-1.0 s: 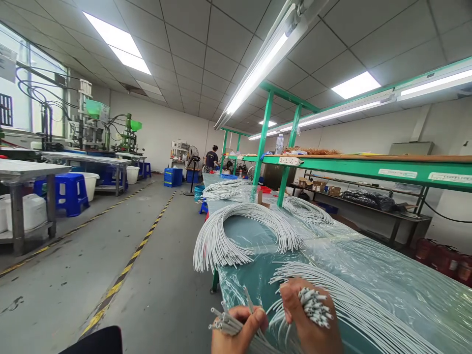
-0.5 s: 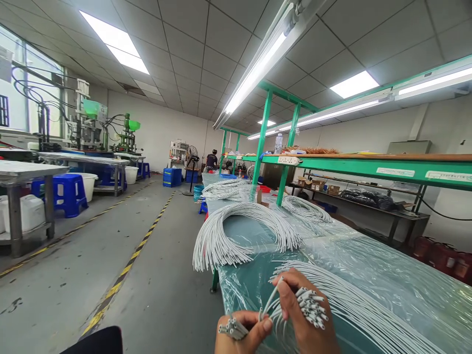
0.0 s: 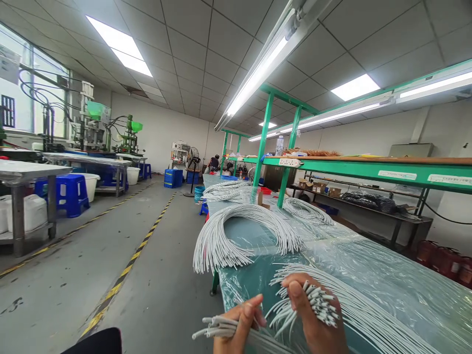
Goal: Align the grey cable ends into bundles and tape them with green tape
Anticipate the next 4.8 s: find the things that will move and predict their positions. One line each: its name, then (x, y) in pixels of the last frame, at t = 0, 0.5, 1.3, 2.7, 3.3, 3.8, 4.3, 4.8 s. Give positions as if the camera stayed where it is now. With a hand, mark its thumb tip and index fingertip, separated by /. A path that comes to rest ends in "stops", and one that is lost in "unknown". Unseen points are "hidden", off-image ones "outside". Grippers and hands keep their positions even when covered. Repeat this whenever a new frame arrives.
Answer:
right hand: (290, 280)/(283, 286) (258, 308)/(252, 293) (268, 304)/(267, 298) (272, 300)/(266, 299) (271, 299)/(269, 300) (283, 288)/(284, 310) (275, 285)/(275, 309) (262, 305)/(261, 296)

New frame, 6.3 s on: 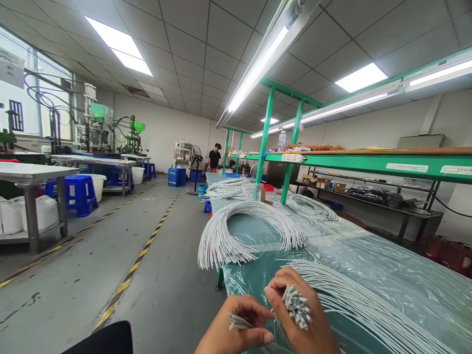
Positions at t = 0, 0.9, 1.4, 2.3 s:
left hand: (275, 335)/(272, 325) (263, 325)/(255, 332) outside/(268, 337) unknown
right hand: (270, 290)/(269, 303) (259, 306)/(254, 311) (274, 289)/(280, 306) (272, 287)/(272, 304)

